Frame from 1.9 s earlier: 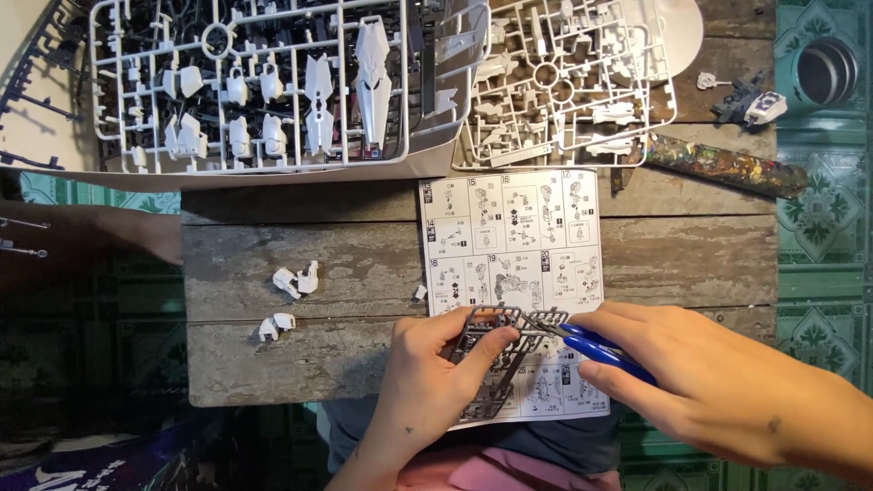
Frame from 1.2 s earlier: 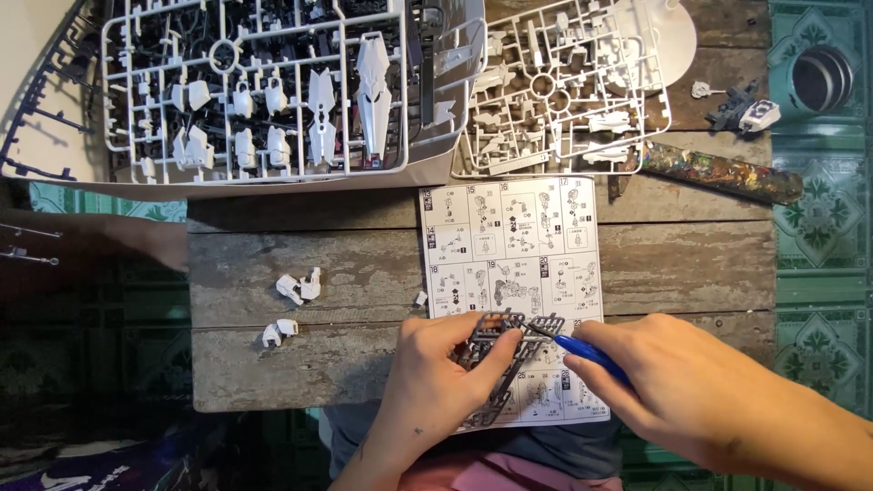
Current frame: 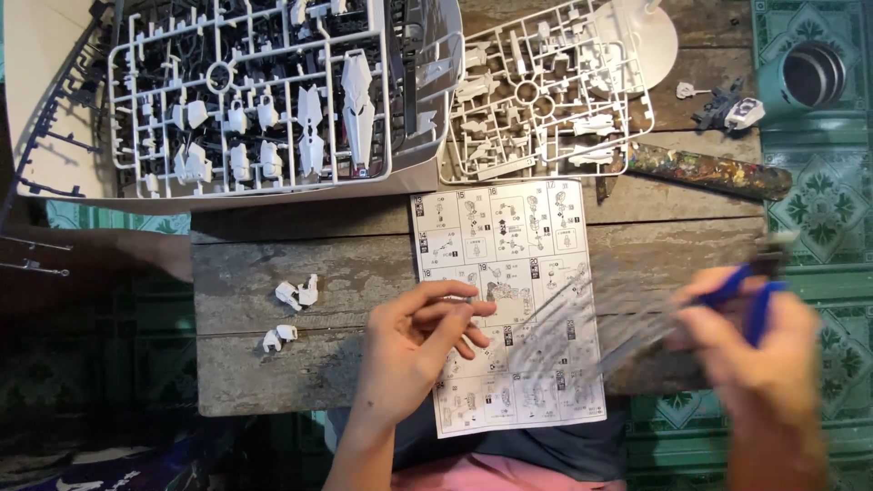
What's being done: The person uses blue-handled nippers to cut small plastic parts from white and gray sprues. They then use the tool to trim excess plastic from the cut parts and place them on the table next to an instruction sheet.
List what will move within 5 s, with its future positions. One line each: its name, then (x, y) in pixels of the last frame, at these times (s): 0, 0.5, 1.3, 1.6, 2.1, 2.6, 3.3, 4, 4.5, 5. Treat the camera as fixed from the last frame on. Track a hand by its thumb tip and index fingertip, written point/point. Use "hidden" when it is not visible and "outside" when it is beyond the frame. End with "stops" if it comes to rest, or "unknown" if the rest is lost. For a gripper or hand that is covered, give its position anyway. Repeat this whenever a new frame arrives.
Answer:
blue-handled nippers: (753, 282) (755, 319) (552, 415) (548, 419) (548, 417) (554, 420) (824, 358) (579, 421) (554, 418) (557, 419)
small gray sprue: (600, 331) (671, 296) stops
tiny gray plastic part: hidden (487, 359) (512, 421) (515, 424) (520, 426) (526, 430) (527, 416) (505, 423) (514, 430) (522, 433)
left hand: (468, 309)/(478, 295) (481, 358)/(491, 350) (511, 427)/(500, 416) (516, 427)/(504, 418) (524, 431)/(506, 422) (526, 434)/(512, 425) (525, 424)/(514, 418) (507, 428)/(502, 409) (515, 435)/(513, 418) (513, 435)/(523, 413)
right hand: (687, 313)/(692, 291) (726, 306)/(744, 278) (553, 436)/(538, 364) (547, 435)/(533, 369) (545, 434)/(537, 367) (547, 439)/(541, 373) (846, 377)/(812, 314) (559, 430)/(561, 381) (543, 431)/(540, 381) (541, 429)/(546, 385)

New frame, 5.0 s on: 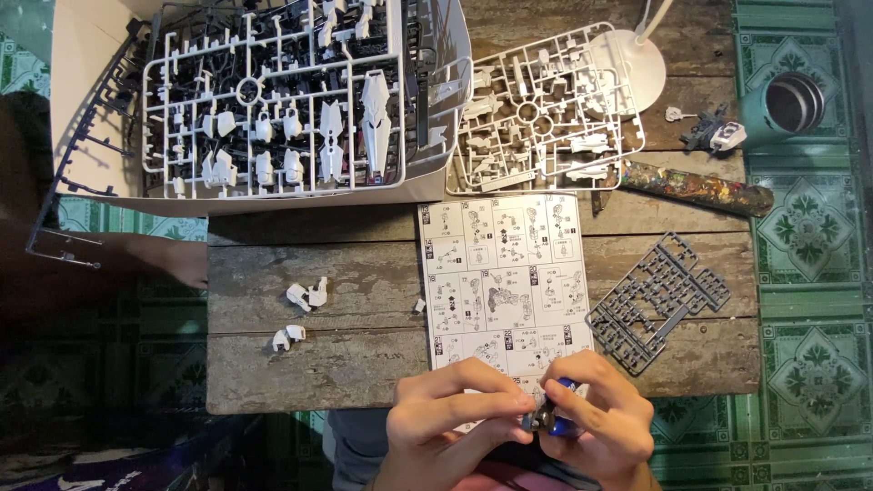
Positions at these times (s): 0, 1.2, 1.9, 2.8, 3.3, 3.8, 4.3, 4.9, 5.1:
blue-handled nippers: (558, 413) (632, 315) (607, 273) (614, 274) stops
tiny gray plastic part: (527, 421) (440, 342) hidden (487, 334) (488, 326) (491, 326) (494, 323) (514, 344) hidden
tiny white plastic part: (420, 306) (420, 306) (420, 306) (420, 306) (418, 303) (442, 334) (460, 361) (505, 345) (506, 345)
left hand: (518, 424)/(527, 402) (438, 340)/(431, 342) (419, 334)/(415, 330) (451, 333)/(455, 326) (419, 317)/(416, 292) (438, 338)/(446, 328) (455, 354)/(463, 354) (499, 344)/(503, 342) (495, 344)/(502, 343)
right hand: (542, 425)/(547, 383) (620, 331)/(636, 288) (596, 295)/(610, 267) (494, 336)/(491, 328) (494, 332)/(491, 327) (498, 335)/(496, 322) (509, 332)/(499, 326) (518, 350)/(520, 343) (517, 356)/(518, 343)

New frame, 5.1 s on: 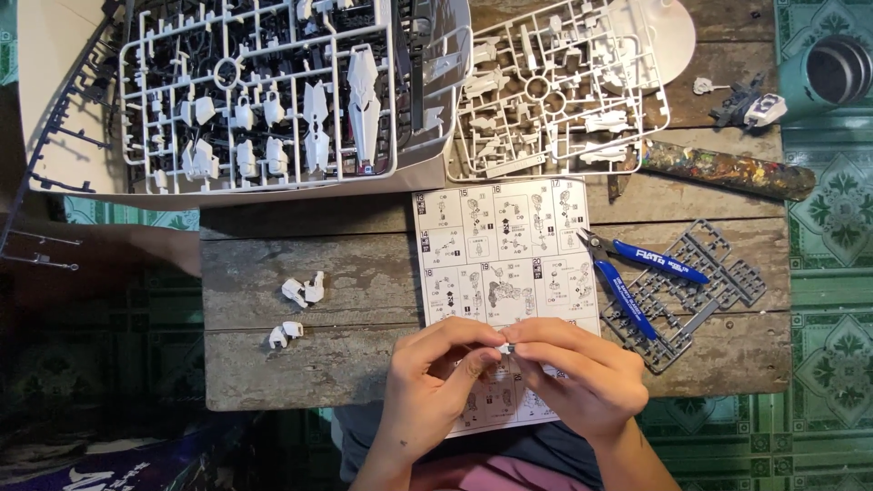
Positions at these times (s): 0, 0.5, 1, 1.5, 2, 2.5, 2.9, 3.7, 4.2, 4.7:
tiny white plastic part: (505, 349) (507, 354) (529, 360) (529, 353) (499, 353) (490, 367) (502, 363) (501, 347) stops
left hand: (494, 348)/(501, 346) (499, 357)/(504, 348) (529, 371)/(526, 350) (526, 365)/(521, 348) (500, 357)/(500, 349) (492, 371)/(493, 360) (501, 364)/(502, 359) (500, 349)/(507, 347) stops
right hand: (517, 361)/(518, 347) (522, 369)/(518, 351) (538, 358)/(534, 353) (536, 350)/(529, 353) (519, 354)/(515, 341) (562, 351)/(548, 309) (595, 306)/(625, 241) (710, 153)/(708, 126) (701, 82)/(702, 72) outside

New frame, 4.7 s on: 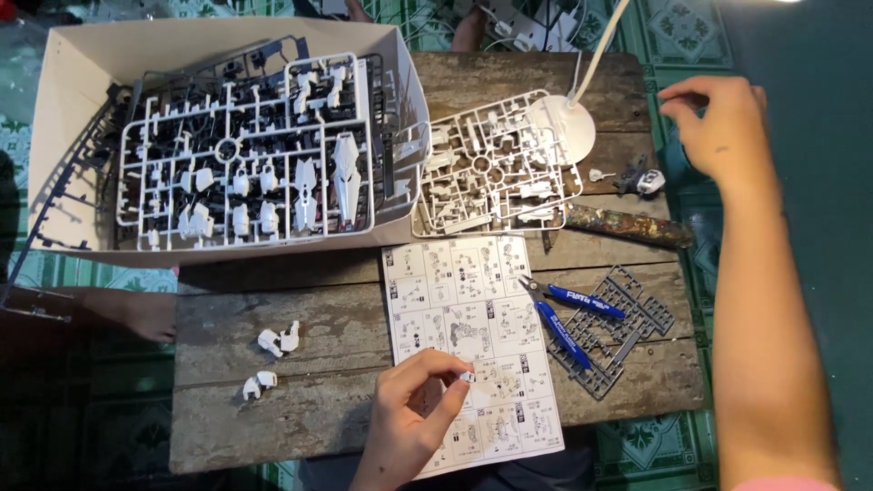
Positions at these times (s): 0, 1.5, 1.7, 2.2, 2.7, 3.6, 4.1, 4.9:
blue-handled nippers: (562, 310) (562, 310) (562, 310) (562, 310) (553, 310) (554, 393) (555, 376) (509, 402)
tiny white plastic part: (467, 376) (455, 376) (458, 378) (453, 374) (452, 375) (458, 385) (460, 378) (446, 385)
left hand: (466, 381)/(471, 378) (453, 378)/(461, 377) (455, 377)/(463, 374) (449, 373)/(460, 370) (448, 375)/(457, 371) (458, 386)/(463, 383) (462, 381)/(465, 380) (434, 379)/(457, 384)
right hand: (664, 100)/(657, 104) (529, 249)/(533, 224) (531, 243)/(526, 215) (551, 332)/(549, 277) (555, 349)/(571, 312) (585, 377)/(556, 419) (536, 382)/(536, 393) (523, 414)/(509, 375)

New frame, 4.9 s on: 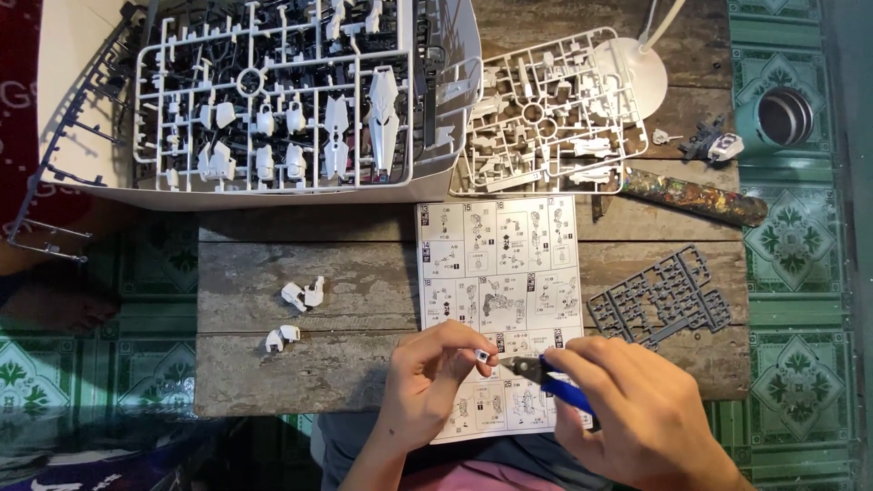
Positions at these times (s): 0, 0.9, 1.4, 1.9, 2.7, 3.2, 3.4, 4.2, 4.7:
blue-handled nippers: (552, 381) (544, 375) (548, 376) (551, 377) (542, 370) (573, 363) (585, 336) (607, 297) (600, 293)
left hand: (472, 349)/(494, 355) (478, 350)/(496, 354) (483, 354)/(500, 355) (485, 353)/(499, 357) (485, 351)/(499, 349) (485, 345)/(488, 335) (494, 348)/(492, 337) (481, 350)/(470, 337) (458, 343)/(466, 325)
right hand: (564, 392)/(552, 350) (551, 387)/(541, 357) (558, 386)/(542, 356) (565, 400)/(547, 360) (553, 401)/(534, 347) (564, 368)/(565, 340) (572, 336)/(575, 311) (596, 306)/(601, 272) (589, 310)/(587, 279)

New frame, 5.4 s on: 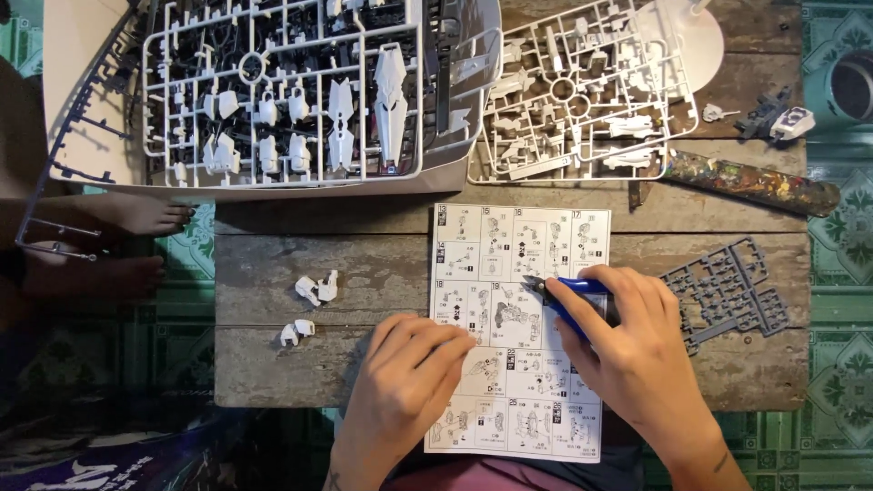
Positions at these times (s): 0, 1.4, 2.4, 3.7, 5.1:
white sprue with center ring: (576, 90) (576, 90) (576, 91) hidden (581, 158)
white sprue with armor pieces: (572, 109) (572, 109) (572, 109) (650, 114) (549, 325)
left hand: (465, 355)/(471, 341) (465, 302)/(467, 294) (486, 261)/(493, 227) (596, 216)/(607, 147) (452, 331)/(468, 313)
right hand: (563, 320)/(555, 281) (565, 332)/(564, 283) (654, 111)/(686, 61) unknown

